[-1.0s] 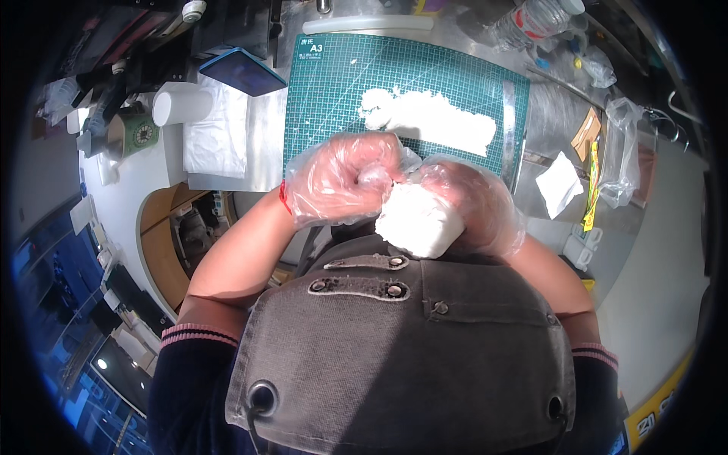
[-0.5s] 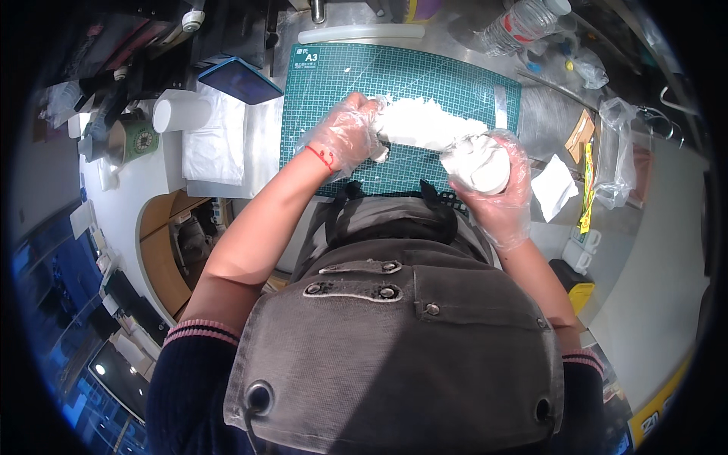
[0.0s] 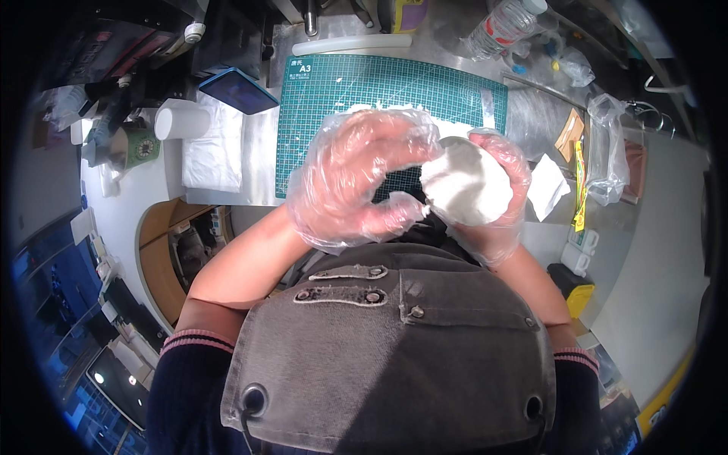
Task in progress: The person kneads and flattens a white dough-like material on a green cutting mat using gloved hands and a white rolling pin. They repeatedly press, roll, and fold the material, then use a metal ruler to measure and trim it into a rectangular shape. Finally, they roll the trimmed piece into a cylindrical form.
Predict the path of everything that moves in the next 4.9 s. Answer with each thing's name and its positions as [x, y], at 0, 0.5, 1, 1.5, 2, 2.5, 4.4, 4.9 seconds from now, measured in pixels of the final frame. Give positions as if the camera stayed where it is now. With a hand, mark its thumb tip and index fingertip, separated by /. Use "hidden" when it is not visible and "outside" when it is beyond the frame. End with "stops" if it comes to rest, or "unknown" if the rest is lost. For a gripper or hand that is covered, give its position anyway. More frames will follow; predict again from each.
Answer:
white dough lump: [465, 182] [438, 163] [433, 155] [424, 128] [422, 150] [414, 137] [419, 169] [393, 146]
left hand: [417, 204]/[428, 153] [415, 131]/[416, 127] [408, 107]/[403, 123] [299, 37]/[346, 83] [332, 41]/[369, 58] [352, 89]/[352, 86] [411, 114]/[416, 114] [378, 116]/[392, 116]
right hand: [427, 201]/[488, 143] [390, 193]/[435, 124] [393, 183]/[444, 109] [386, 173]/[453, 96] [395, 201]/[418, 120] [397, 166]/[410, 117] [399, 183]/[432, 136] [372, 164]/[398, 114]

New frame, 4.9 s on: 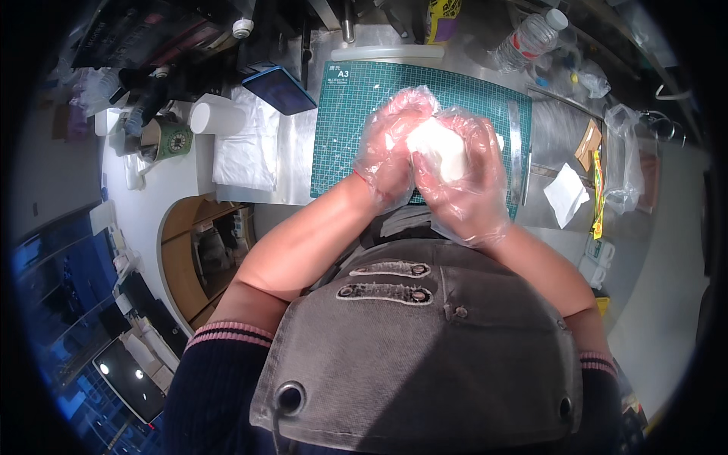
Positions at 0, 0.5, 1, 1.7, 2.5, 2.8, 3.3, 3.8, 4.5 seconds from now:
white dough lump: [438, 148] [424, 122] [436, 96] [428, 115] [454, 152] [467, 166] [477, 175] [450, 139] [415, 128]
left hand: [425, 119]/[435, 120] [380, 84]/[401, 95] [390, 57]/[401, 74] [422, 87]/[418, 103] [400, 123]/[396, 112] [414, 146]/[412, 121] [455, 184]/[452, 146] [438, 114]/[436, 113] [390, 104]/[404, 113]
right hand: [418, 163]/[444, 118] [407, 130]/[427, 101] [414, 93]/[434, 77] [428, 122]/[431, 107] [486, 132]/[452, 125] [509, 150]/[473, 130] [503, 175]/[491, 140] [452, 140]/[457, 125] [416, 128]/[425, 119]

